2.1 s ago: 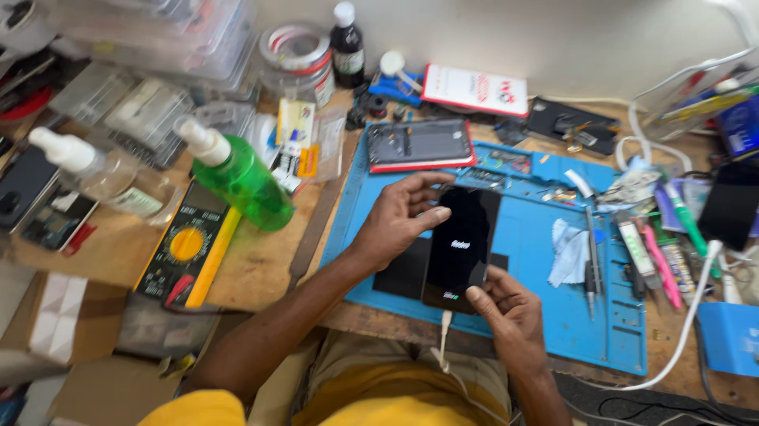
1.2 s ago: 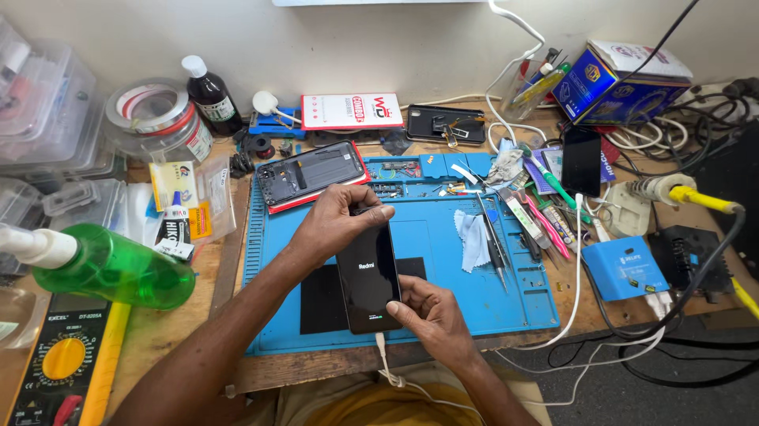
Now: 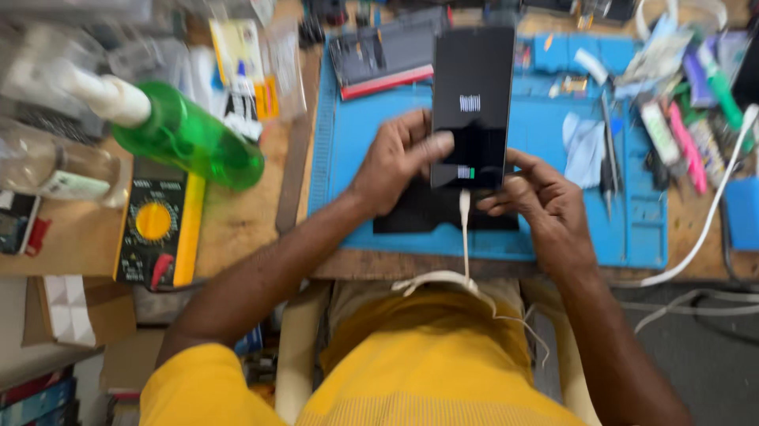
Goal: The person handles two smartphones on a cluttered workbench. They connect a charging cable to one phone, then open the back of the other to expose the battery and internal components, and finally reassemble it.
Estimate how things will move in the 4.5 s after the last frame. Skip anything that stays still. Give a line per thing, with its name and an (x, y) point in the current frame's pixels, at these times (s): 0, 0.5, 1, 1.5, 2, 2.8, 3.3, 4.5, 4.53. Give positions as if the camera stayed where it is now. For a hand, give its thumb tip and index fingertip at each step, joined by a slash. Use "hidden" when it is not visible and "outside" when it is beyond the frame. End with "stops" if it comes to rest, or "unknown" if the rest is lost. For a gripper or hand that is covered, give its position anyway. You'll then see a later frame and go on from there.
black Redmi smartphone: (470, 109) outside (467, 23) (471, 28) (459, 49) (462, 56) (458, 56) (457, 65) (456, 67)
white multi-head charging cable: (470, 284) (501, 202) (479, 168) stops
left hand: (451, 140)/(460, 126) (428, 10)/outside (441, 64)/(451, 44) (446, 84)/(450, 48) (430, 63)/(440, 75) (427, 77)/(443, 84) (423, 98)/(438, 85) (434, 107)/(443, 86) (432, 108)/(443, 87)
right hand: (504, 190)/(497, 163) (523, 192)/(524, 167) (480, 70)/(475, 47) (467, 87)/(472, 53) (481, 70)/(465, 76) (482, 88)/(471, 68) (478, 86)/(468, 67) (524, 123)/(510, 119) (530, 124)/(515, 120)

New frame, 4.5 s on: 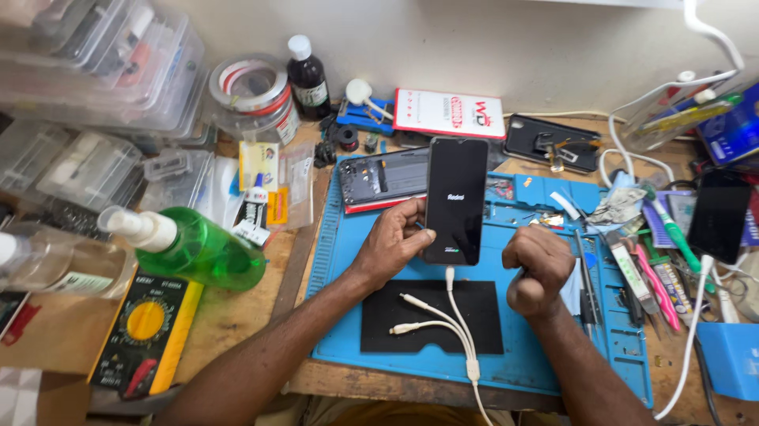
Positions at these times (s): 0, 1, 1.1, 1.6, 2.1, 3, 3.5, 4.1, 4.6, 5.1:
black Redmi smartphone: (455, 201) (461, 209) (459, 209) (457, 203) (442, 217) (419, 256) (422, 258) (426, 266) (425, 264) (426, 270)
left hand: (433, 234)/(443, 215) (435, 244)/(444, 224) (436, 244)/(446, 222) (432, 239)/(445, 214) (425, 215)/(425, 195) (429, 229)/(427, 217) (434, 230)/(429, 213) (436, 239)/(436, 225) (437, 237)/(436, 222) (440, 245)/(441, 230)
right hand: (524, 275)/(509, 257) (448, 250)/(466, 201) (447, 249)/(469, 195) (462, 248)/(486, 196) (458, 246)/(457, 226) (446, 251)/(443, 251) (449, 252)/(448, 254) (457, 242)/(454, 241) stops

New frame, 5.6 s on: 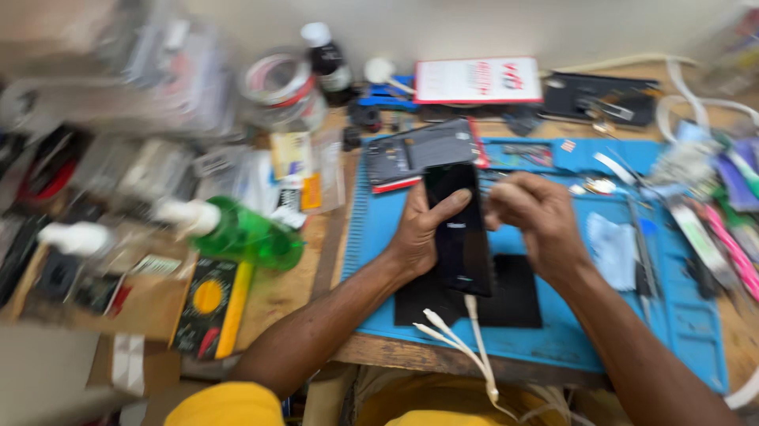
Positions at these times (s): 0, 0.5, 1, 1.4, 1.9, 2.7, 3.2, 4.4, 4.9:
black Redmi smartphone: (458, 228) (490, 207) (480, 212) (489, 211) (499, 220) (478, 236) (476, 240) (466, 255) (461, 269)
left hand: (464, 196)/(468, 186) (462, 164)/(477, 163) (463, 178)/(471, 175) (463, 164)/(470, 171) (475, 166)/(485, 171) (469, 186)/(471, 200) (468, 190)/(474, 200) (458, 205)/(466, 213) (454, 218)/(464, 222)
right hand: (502, 195)/(494, 205) (515, 207)/(513, 201) (502, 240)/(493, 206) (517, 237)/(509, 204) (520, 253)/(516, 224) (430, 124)/(434, 113) (400, 102)/(409, 100) (524, 71)/(526, 63) unknown

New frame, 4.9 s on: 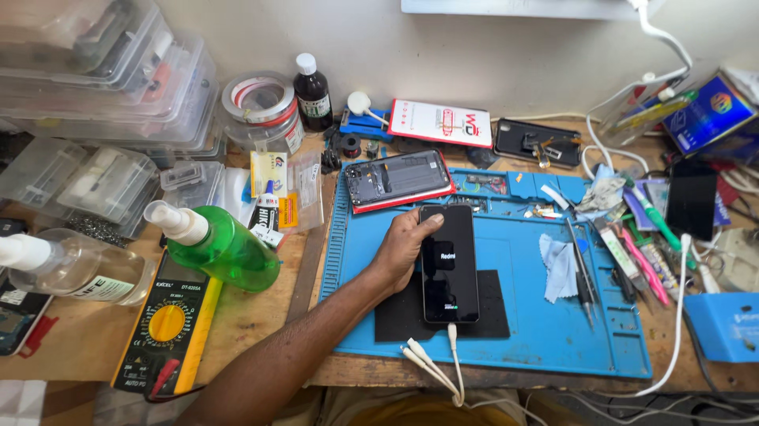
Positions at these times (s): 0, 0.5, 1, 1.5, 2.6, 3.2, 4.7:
left hand: (441, 217)/(450, 222) (435, 219)/(444, 221) (430, 220)/(438, 224) (435, 221)/(442, 225) (442, 218)/(450, 226) (431, 216)/(451, 220) (448, 244)/(451, 215)

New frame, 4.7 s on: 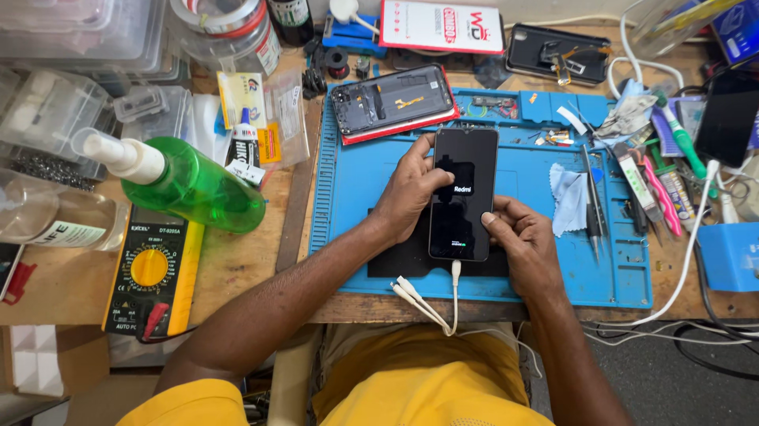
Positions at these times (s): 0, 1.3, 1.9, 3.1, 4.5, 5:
black Redmi smartphone: (463, 195) (444, 182) (444, 192) (418, 162) (450, 141) (468, 129)
white multi-head charging cable: (448, 329) (448, 329) (448, 329) (477, 340) (568, 357) (568, 357)
left hand: (450, 174)/(455, 141) (413, 142)/(466, 139) (410, 146)/(473, 151) (348, 130)/(427, 100) (438, 120)/(444, 103) (440, 139)/(423, 91)
right hand: (487, 217)/(479, 201) (400, 208)/(441, 126) (456, 119)/(502, 52) (475, 346)/(472, 329) (464, 164)/(458, 150) (466, 155)/(475, 140)

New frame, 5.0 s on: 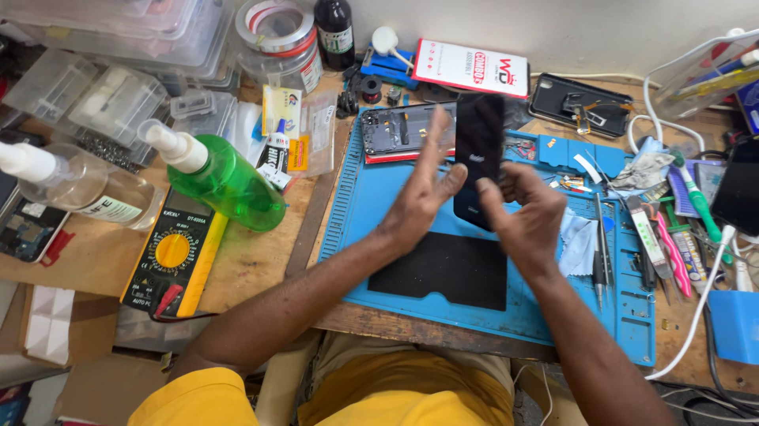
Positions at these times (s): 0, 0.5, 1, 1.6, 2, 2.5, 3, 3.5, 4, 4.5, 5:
black Redmi smartphone: (478, 161) (469, 204) (464, 217) (464, 221) (463, 220) (464, 221) (464, 222) (465, 224) (468, 227) (467, 226) (463, 223)
left hand: (449, 166)/(439, 121) (436, 169)/(492, 176) (463, 178)/(478, 187) (455, 180)/(473, 192) (455, 179)/(475, 189) (458, 182)/(475, 191) (457, 184)/(474, 192) (455, 182)/(473, 192) (460, 186)/(477, 196) (460, 188)/(476, 195) (460, 193)/(472, 192)
right hand: (474, 185)/(485, 172) (505, 167)/(504, 146) (479, 189)/(482, 178) (483, 187)/(482, 182) (496, 176)/(487, 183) (481, 193)/(479, 182) (487, 189)/(483, 185) (483, 192)/(484, 183) (483, 190)/(484, 184) (485, 191)/(485, 186) (481, 196)/(481, 182)

